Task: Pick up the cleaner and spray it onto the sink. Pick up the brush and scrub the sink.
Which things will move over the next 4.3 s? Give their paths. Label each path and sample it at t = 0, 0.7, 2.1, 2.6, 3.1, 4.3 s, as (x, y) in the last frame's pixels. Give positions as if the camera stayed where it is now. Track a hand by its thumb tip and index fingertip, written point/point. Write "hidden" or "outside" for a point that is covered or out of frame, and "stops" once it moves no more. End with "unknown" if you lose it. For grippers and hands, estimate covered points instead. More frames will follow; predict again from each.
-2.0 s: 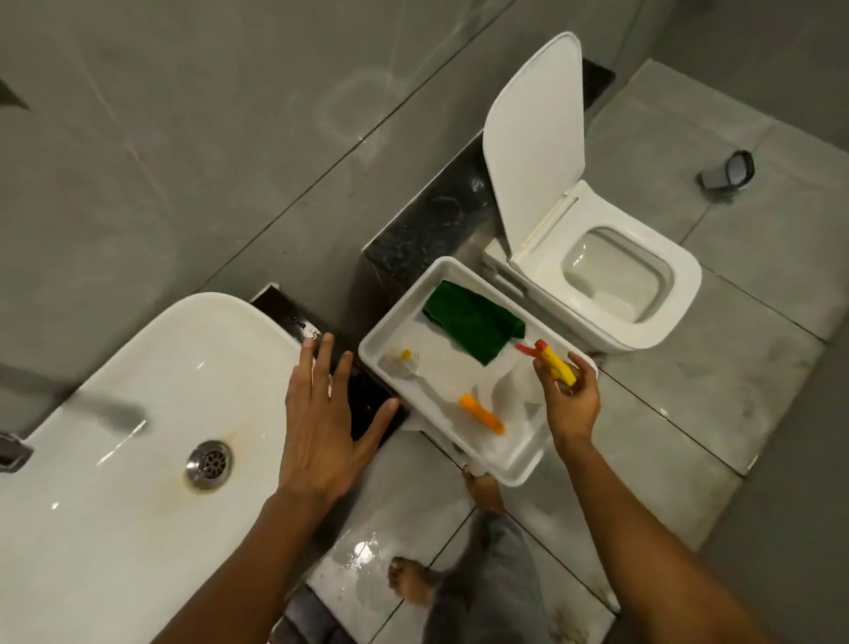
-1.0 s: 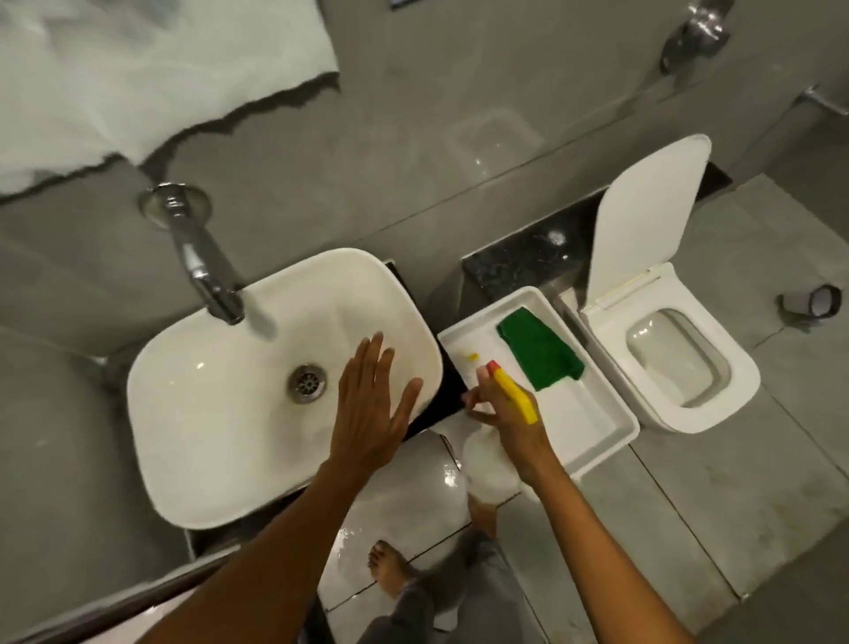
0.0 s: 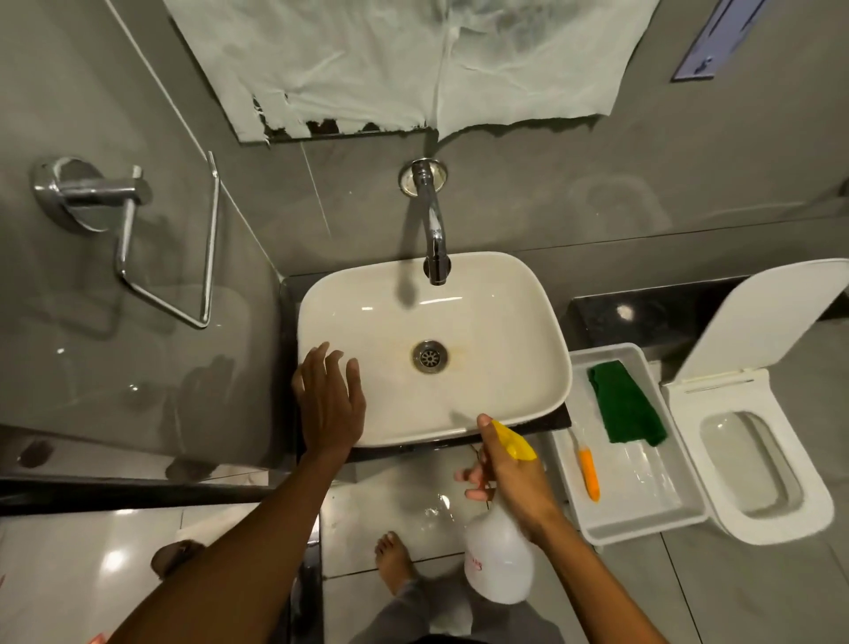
spray bottle with yellow and red trigger: (501, 524) (528, 548) (610, 498) (692, 467) (673, 480) (661, 478)
white scrub brush with orange handle: (578, 449) (578, 449) (578, 449) (578, 449) (578, 449) (620, 425)
left hand: (350, 364)/(341, 360) (357, 366)/(342, 364) (492, 328)/(460, 348) (609, 383)/(580, 348) (619, 389)/(592, 343) (622, 401)/(598, 338)
right hand: (485, 417)/(473, 448) (522, 434)/(510, 465) (613, 419)/(600, 420) (685, 437)/(676, 438) (665, 462)/(677, 459) (598, 439)/(602, 451)

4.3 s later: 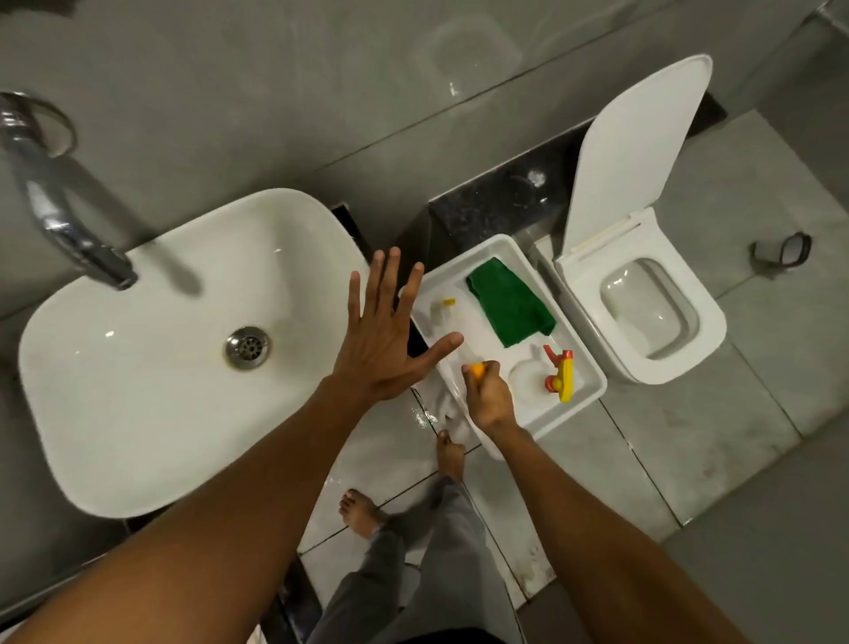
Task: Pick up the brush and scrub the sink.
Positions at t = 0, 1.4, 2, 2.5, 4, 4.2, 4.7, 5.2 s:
white scrub brush with orange handle: (468, 356) (320, 355) (314, 305) (274, 334) (296, 369) (306, 370) (283, 399) (162, 384)
left hand: (452, 336)/(414, 265) (65, 411)/(52, 396) (69, 408)/(53, 394) (53, 411)/(54, 396) (66, 415)/(75, 402) (58, 415)/(75, 402) (64, 414)/(74, 403) (67, 410)/(75, 399)
right hand: (468, 366)/(480, 374) (328, 383)/(342, 378) (322, 331)/(331, 333) (286, 361)/(310, 344) (306, 382)/(315, 372) (308, 379)/(319, 363) (294, 418)/(302, 411) (172, 399)/(186, 390)

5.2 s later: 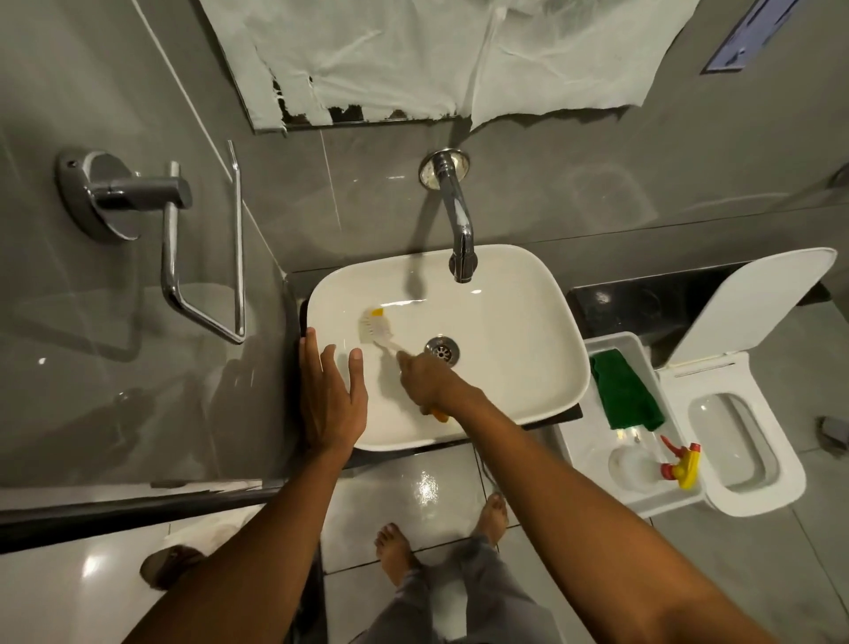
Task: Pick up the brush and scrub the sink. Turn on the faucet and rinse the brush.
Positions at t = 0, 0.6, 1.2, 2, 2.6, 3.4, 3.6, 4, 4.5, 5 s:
white scrub brush with orange handle: (405, 357) (543, 418) (518, 395) (503, 378) (508, 381) (505, 378) (510, 385) (512, 383) (503, 378) (526, 376)
left hand: (354, 352)/(334, 347) (355, 354)/(332, 348) (458, 287)/(424, 321) (478, 269)/(462, 283) (482, 264)/(458, 271) (478, 269)/(463, 266) (478, 267)/(464, 265) (479, 270)/(466, 262) (478, 256)/(450, 264) (479, 262)/(449, 269)
right hand: (419, 370)/(414, 368) (556, 423)/(549, 438) (513, 399)/(518, 422) (502, 389)/(508, 403) (523, 391)/(504, 412) (528, 390)/(500, 401) (523, 391)/(500, 403) (512, 393)/(509, 404) (503, 389)/(501, 394) (530, 396)/(525, 392)

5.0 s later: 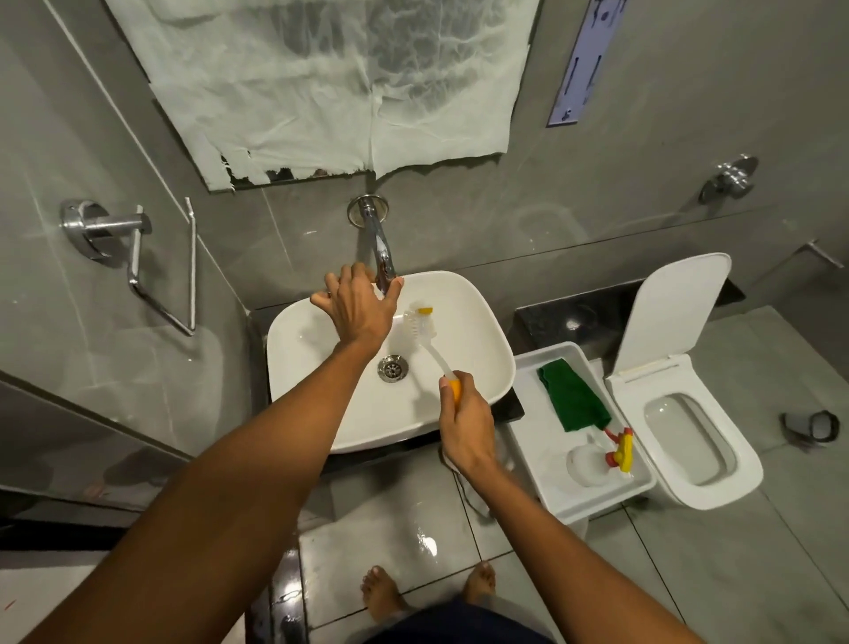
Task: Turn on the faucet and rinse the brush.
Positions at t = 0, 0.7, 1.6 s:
white scrub brush with orange handle: (443, 365) (584, 378) (531, 419)
left hand: (396, 278)/(374, 286) (533, 324)/(510, 304) (548, 357)/(517, 331)
right hand: (446, 379)/(447, 380) (594, 391)/(586, 394) (538, 427)/(538, 426)

